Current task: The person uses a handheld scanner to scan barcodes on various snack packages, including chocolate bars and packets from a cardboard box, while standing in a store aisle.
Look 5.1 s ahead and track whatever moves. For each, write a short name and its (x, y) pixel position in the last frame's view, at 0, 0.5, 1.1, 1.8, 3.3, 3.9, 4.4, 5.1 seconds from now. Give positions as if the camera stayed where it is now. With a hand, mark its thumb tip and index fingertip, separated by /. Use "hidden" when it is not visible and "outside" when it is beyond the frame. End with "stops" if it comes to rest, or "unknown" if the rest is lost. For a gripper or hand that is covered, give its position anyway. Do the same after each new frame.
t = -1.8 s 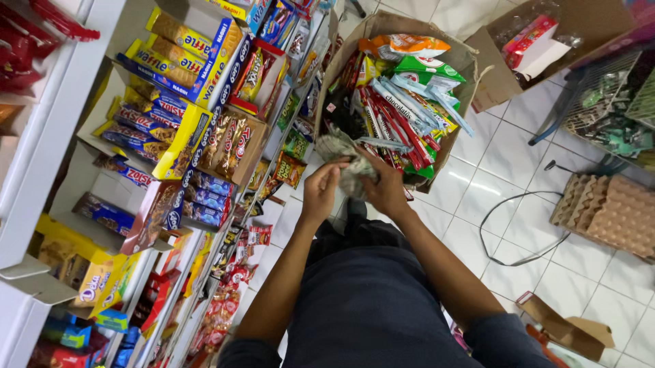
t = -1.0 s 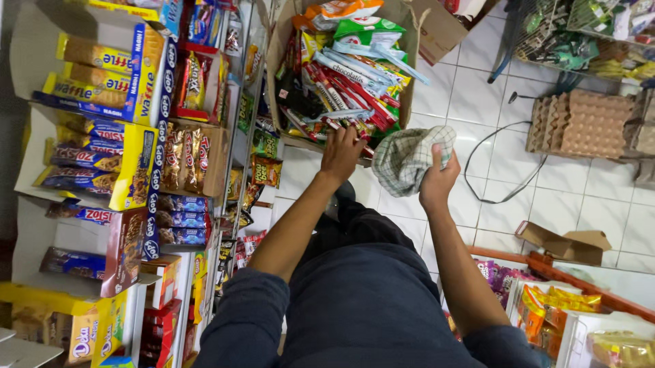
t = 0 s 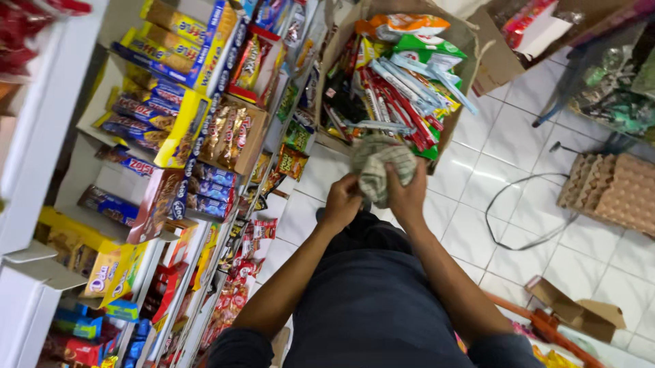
green checkered cloth: (382, 167) (406, 175) (381, 166) (378, 150) (309, 264) (342, 199) (369, 123) (356, 144)
red wafer stick packets: (358, 186) (348, 127) (314, 144) (340, 201) (288, 241) (315, 200) (317, 162) (326, 154)
left hand: (362, 194)/(370, 182) (356, 139)/(344, 129) (330, 161)/(331, 155) (345, 217)/(343, 196) (298, 259)/(298, 242) (320, 200)/(323, 185) (315, 157)/(326, 156) (330, 149)/(330, 144)
right hand: (389, 164)/(401, 155) (420, 171)/(428, 162) (396, 162)/(402, 147) (389, 153)/(394, 137) (294, 293)/(297, 256) (340, 222)/(342, 196) (370, 139)/(379, 114) (352, 160)/(347, 126)

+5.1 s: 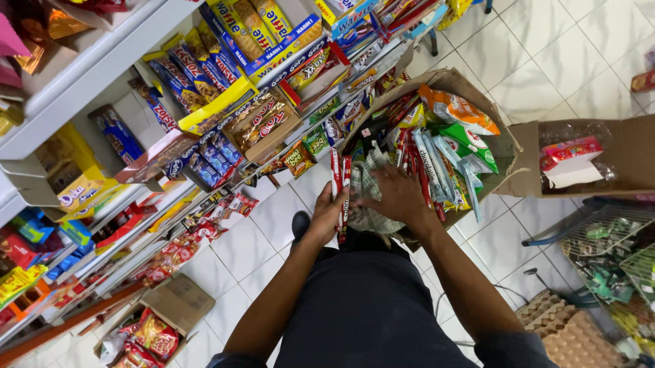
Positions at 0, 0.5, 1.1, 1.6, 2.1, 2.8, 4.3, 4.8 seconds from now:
green checkered cloth: (370, 194) (379, 175) (403, 98) stops
black handheld barcode scanner: (379, 145) (379, 145) (379, 145) (376, 142) (400, 144) (394, 168) (323, 191) (305, 219)
red wafer stick packets: (341, 190) (333, 179) (343, 172) (342, 171) (336, 166) (324, 182) (262, 199) (262, 201)
left hand: (346, 189)/(348, 183) (340, 178)/(342, 171) (347, 174)/(350, 170) (347, 175)/(350, 169) (343, 172)/(343, 165) (331, 196)/(332, 180) (268, 219)/(272, 193) (267, 221)/(267, 199)
right hand: (359, 209)/(372, 177) (402, 170)/(407, 164) (363, 156)/(376, 140) (369, 159)/(384, 132) (409, 187)/(405, 154) (357, 181)/(366, 167) (299, 218)/(305, 211) (288, 248)/(296, 233)

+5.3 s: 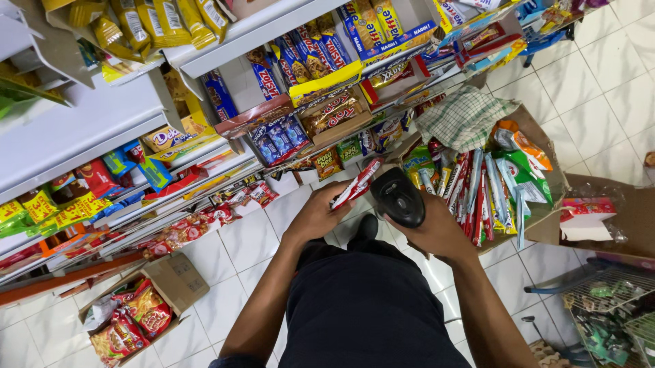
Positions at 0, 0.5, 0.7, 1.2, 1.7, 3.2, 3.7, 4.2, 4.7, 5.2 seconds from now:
black handheld barcode scanner: (397, 197) (391, 179) (364, 186) (407, 163) (493, 131) (524, 35) (513, 48) (521, 5) outside (468, 188)
red wafer stick packets: (355, 185) (327, 185) (313, 177) (351, 134) (429, 54) (442, 26) outside outside outside outside
left hand: (355, 202)/(358, 183) (338, 182)/(344, 173) (321, 168)/(326, 155) (365, 153)/(361, 132) (415, 93)/(418, 60) (437, 37)/(429, 6) outside outside (425, 15)/(426, 12) (432, 187)/(432, 183)
right hand: (385, 219)/(396, 209) (371, 200)/(376, 191) (344, 210)/(347, 193) (371, 179)/(383, 166) (440, 132)/(462, 118) (483, 42)/(502, 14) (453, 63)/(480, 20) (487, 16)/(476, 4) (475, 1)/outside (447, 188)/(447, 183)

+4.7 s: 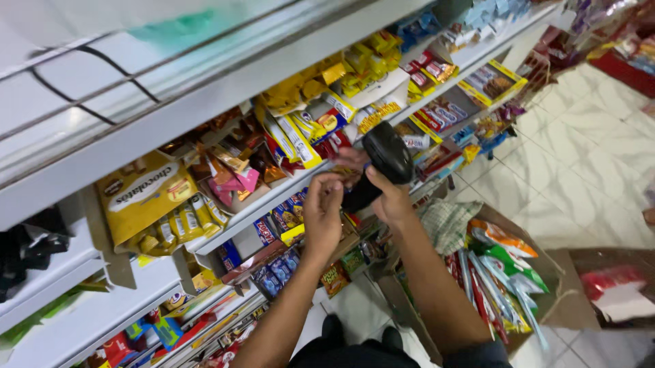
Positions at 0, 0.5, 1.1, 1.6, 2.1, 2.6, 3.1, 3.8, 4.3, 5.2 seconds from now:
black handheld barcode scanner: (386, 155) (446, 280) (492, 313) (492, 313) (516, 301) (510, 307) (541, 351) (520, 308) (475, 268) (450, 266)
light blue wafer stick packets: hidden (486, 272) (486, 272) (485, 276) (517, 308) (509, 315) (555, 322) (494, 305) (427, 280) (383, 278)
left hand: (340, 183)/(342, 179) (409, 293)/(409, 287) (464, 310)/(462, 295) (454, 304)/(451, 290) (483, 333)/(486, 315) (474, 335)/(481, 320) (509, 331)/(508, 325) (466, 306)/(468, 307) (418, 277)/(418, 273) (393, 275)/(382, 263)
right hand: (369, 171)/(360, 152) (426, 287)/(425, 280) (475, 317)/(475, 309) (474, 324)/(476, 314) (506, 311)/(520, 303) (505, 325)/(516, 309) (514, 343)/(519, 348) (489, 303)/(498, 299) (450, 280)/(453, 271) (424, 276)/(432, 264)

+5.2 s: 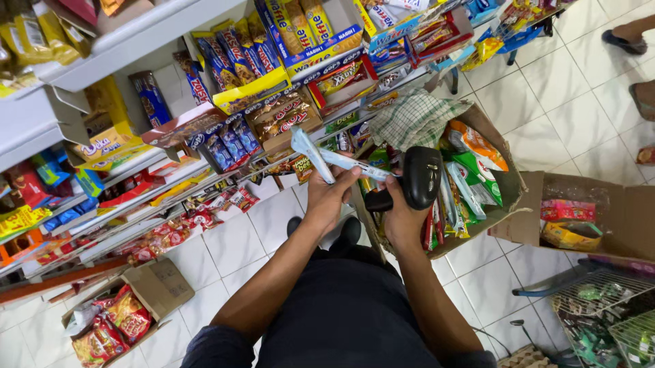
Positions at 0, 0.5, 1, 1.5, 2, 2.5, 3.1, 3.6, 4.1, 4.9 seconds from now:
black handheld barcode scanner: (420, 178) (369, 187) (338, 186) (338, 192) (314, 189) (315, 145) (299, 138) (280, 134) (269, 162) (233, 218)
light blue wafer stick packets: (333, 160) (283, 146) (268, 144) (279, 161) (259, 168) (280, 187) (270, 192) (253, 203) (199, 195) (181, 202)
left hand: (357, 172)/(349, 158) (309, 147)/(298, 135) (293, 149)/(284, 136) (285, 161)/(295, 154) (269, 164)/(278, 161) (282, 194)/(294, 189) (272, 213)/(284, 205) (243, 216)/(268, 216) (224, 196)/(224, 187) (206, 191)/(201, 185)
right hand: (389, 181)/(402, 172) (344, 201)/(348, 195) (313, 199)/(319, 192) (315, 211)/(322, 196) (298, 214)/(310, 197) (291, 162)/(301, 151) (281, 164)/(287, 142) (267, 161)/(269, 144) (253, 188)/(258, 175) (216, 240)/(226, 233)

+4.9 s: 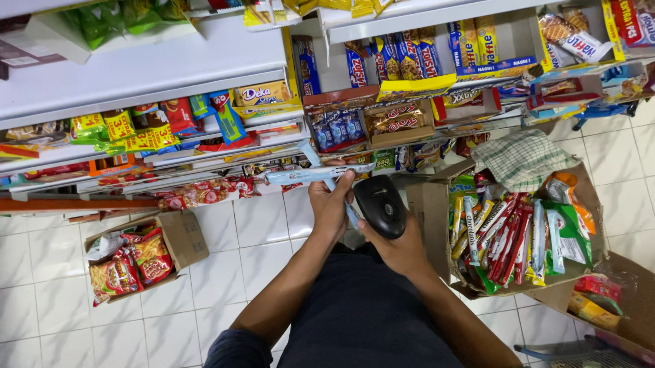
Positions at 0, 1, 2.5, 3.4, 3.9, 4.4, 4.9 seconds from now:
black handheld barcode scanner: (380, 206) (446, 208) outside outside outside outside outside
light blue wafer stick packets: (320, 175) (417, 134) outside outside outside outside outside
left hand: (350, 173)/(343, 165) (430, 158)/(440, 132) outside outside outside outside outside
right hand: (359, 223)/(365, 219) (413, 203)/(434, 190) outside outside outside outside outside

